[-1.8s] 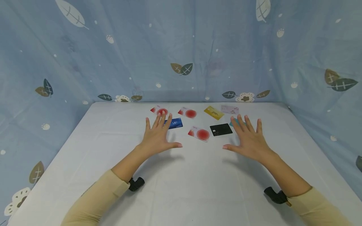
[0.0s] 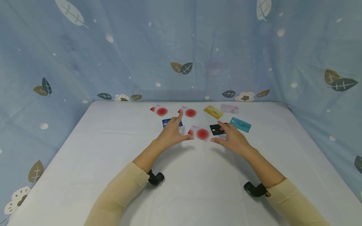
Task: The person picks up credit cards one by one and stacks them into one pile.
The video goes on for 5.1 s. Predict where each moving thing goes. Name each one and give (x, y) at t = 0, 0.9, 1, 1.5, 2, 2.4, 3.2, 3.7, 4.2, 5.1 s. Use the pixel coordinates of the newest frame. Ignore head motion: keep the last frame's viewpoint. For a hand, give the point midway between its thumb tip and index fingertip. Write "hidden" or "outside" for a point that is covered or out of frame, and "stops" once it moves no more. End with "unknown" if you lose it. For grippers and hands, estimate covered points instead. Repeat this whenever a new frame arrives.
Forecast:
white card with red circle: (199, 133) (199, 133) (199, 133) (199, 133) (199, 133) (199, 134) (199, 133) (199, 133) (198, 137) (202, 141)
left hand: (187, 125) (190, 130) (191, 130) (193, 132) (191, 132) (190, 133) (191, 134) (191, 134) (190, 138) (194, 143)
right hand: (214, 132) (209, 135) (208, 135) (205, 137) (206, 136) (207, 136) (206, 135) (205, 136) (204, 140) (209, 144)

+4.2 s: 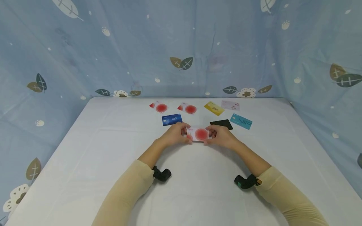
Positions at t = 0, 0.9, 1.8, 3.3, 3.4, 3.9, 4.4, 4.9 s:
white card with red circle: (198, 134) (203, 139) (202, 143) (201, 147) stops
left hand: (190, 136) (194, 141) (194, 146) (192, 148) (192, 148) (192, 148) (193, 146) (196, 139)
right hand: (204, 137) (210, 142) (210, 146) (209, 147) (209, 148) (209, 147) (210, 146) (216, 137)

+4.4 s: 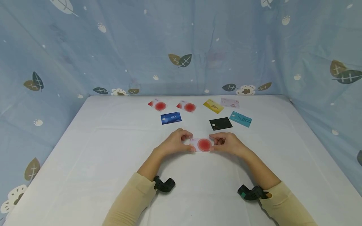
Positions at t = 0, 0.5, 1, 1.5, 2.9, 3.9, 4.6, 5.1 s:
left hand: (192, 144) (196, 138) (200, 131) (206, 128) stops
right hand: (209, 144) (215, 135) (221, 126) (225, 123) (221, 127) stops

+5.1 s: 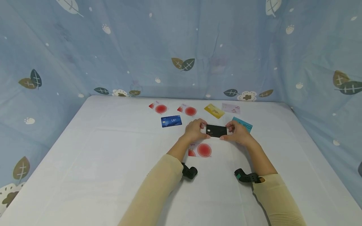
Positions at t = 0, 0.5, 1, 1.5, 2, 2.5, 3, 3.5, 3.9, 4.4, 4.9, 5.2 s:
black card: (217, 131) (216, 130) (217, 132) (217, 131) (215, 130) (215, 132) (211, 132) (207, 134) (203, 138) (202, 142) (201, 146) (201, 148)
left hand: (207, 130) (208, 130) (209, 132) (209, 131) (208, 130) (207, 132) (203, 133) (200, 136) (196, 138) (193, 143) (193, 148) (193, 149)
right hand: (223, 133) (222, 132) (221, 133) (220, 133) (219, 132) (218, 134) (216, 135) (213, 137) (209, 141) (208, 145) (208, 149) (208, 151)

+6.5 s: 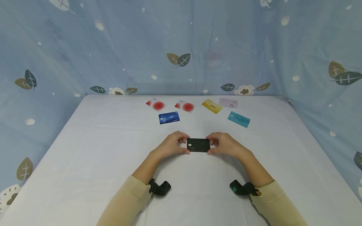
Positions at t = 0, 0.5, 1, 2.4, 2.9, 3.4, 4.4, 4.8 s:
right hand: (206, 148) (206, 148) (205, 146) (189, 127) (181, 124) (177, 117) (174, 117) (174, 118)

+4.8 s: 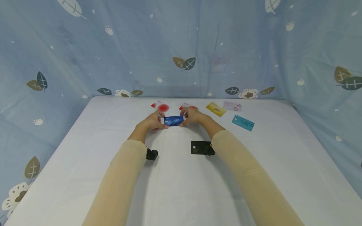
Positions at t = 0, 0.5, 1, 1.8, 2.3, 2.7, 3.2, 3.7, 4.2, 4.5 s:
dark blue VIP card: (174, 121) (174, 120) (174, 120) (173, 120) (174, 121) (175, 121) (176, 121) (180, 123) (184, 126) (187, 128)
left hand: (164, 122) (164, 121) (164, 121) (165, 119) (166, 122) (166, 122) (168, 122) (171, 125) (176, 128) (179, 130)
right hand: (179, 120) (180, 120) (179, 119) (177, 119) (177, 121) (179, 122) (180, 122) (184, 125) (190, 129) (193, 131)

